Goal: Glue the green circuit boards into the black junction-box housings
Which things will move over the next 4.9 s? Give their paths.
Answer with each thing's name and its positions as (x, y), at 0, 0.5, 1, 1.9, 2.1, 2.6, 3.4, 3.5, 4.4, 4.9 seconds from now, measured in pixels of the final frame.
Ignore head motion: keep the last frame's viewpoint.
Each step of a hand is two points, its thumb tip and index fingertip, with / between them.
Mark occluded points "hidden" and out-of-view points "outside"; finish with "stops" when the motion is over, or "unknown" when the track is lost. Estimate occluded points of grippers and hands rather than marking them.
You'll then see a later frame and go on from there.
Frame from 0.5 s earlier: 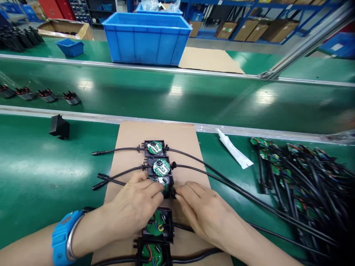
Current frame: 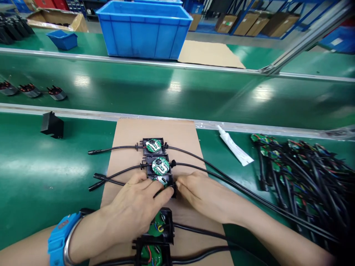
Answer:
black housing with circuit board and cables: (162, 183) (164, 185) (166, 206) (164, 201) stops
left hand: (152, 202)/(173, 191) (159, 205)/(170, 191) (156, 210)/(172, 202) (140, 168)/(140, 171) (140, 167)/(141, 169) (141, 166)/(146, 167) (152, 178)/(154, 177) (151, 177)/(153, 178) (150, 179)/(159, 180) (146, 185)/(165, 175)
right hand: (177, 184)/(184, 199) (180, 191)/(185, 201) (184, 193)/(182, 200) (177, 172)/(172, 172) (172, 176)/(165, 172) (168, 177)/(158, 170) (166, 179)/(160, 176) (164, 180)/(159, 177) (175, 174)/(177, 181) (176, 174)/(173, 179)

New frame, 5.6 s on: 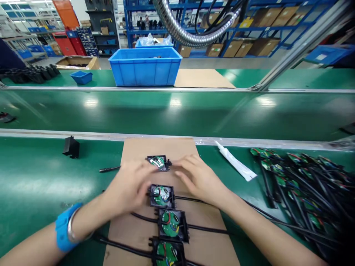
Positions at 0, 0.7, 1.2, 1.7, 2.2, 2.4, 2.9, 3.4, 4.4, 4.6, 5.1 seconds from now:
left hand: (148, 181)/(158, 170) (151, 162)/(149, 161) (146, 162)/(149, 160) (142, 166)/(146, 166) (141, 169)/(146, 164) (149, 174)/(152, 169) (152, 176)/(157, 176) (151, 177)/(159, 174) (153, 178)/(165, 168) (149, 169)/(158, 161) (143, 166)/(145, 167)
right hand: (179, 174)/(173, 171) (176, 169)/(174, 174) (166, 169)/(160, 169) (166, 173)/(162, 174) (164, 174)/(162, 175) (164, 174)/(160, 173) (175, 177)/(171, 176) (171, 164)/(173, 176) (173, 167)/(167, 169) (175, 167)/(169, 168) (145, 177)/(148, 170)

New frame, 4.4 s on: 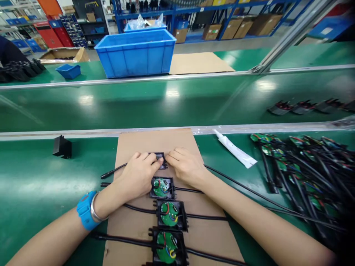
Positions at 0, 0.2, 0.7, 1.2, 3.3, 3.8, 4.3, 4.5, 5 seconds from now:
black housing with circuit board and cables: (158, 160) (156, 163) (150, 160) (152, 163) hidden hidden hidden hidden hidden
empty black housing: (62, 147) (62, 147) (62, 147) (62, 147) hidden hidden (104, 157) (104, 157) hidden
left hand: (150, 173)/(162, 162) (144, 164)/(154, 155) (139, 161)/(141, 162) outside/(138, 255) outside unknown
right hand: (171, 160)/(164, 162) (172, 160)/(166, 161) (141, 173)/(145, 166) outside/(193, 260) unknown

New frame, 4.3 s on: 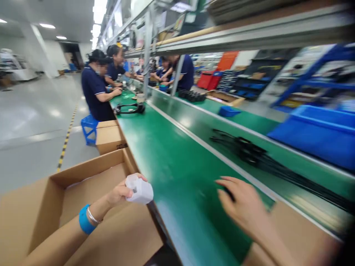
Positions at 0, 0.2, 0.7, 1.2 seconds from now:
housing in white wrapper: (139, 189) (214, 206) (225, 190) (243, 190)
left hand: (134, 196)/(145, 182) (183, 192)/(191, 176) (200, 182)/(190, 167) (201, 185)/(188, 164)

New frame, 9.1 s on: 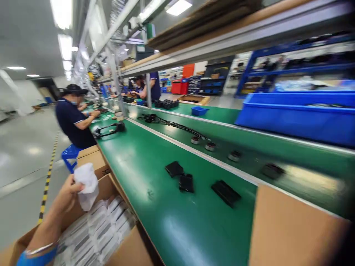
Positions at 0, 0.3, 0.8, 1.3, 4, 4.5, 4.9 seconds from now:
bundle of white-wrapped housings: (165, 221) (249, 263) outside outside hidden hidden hidden

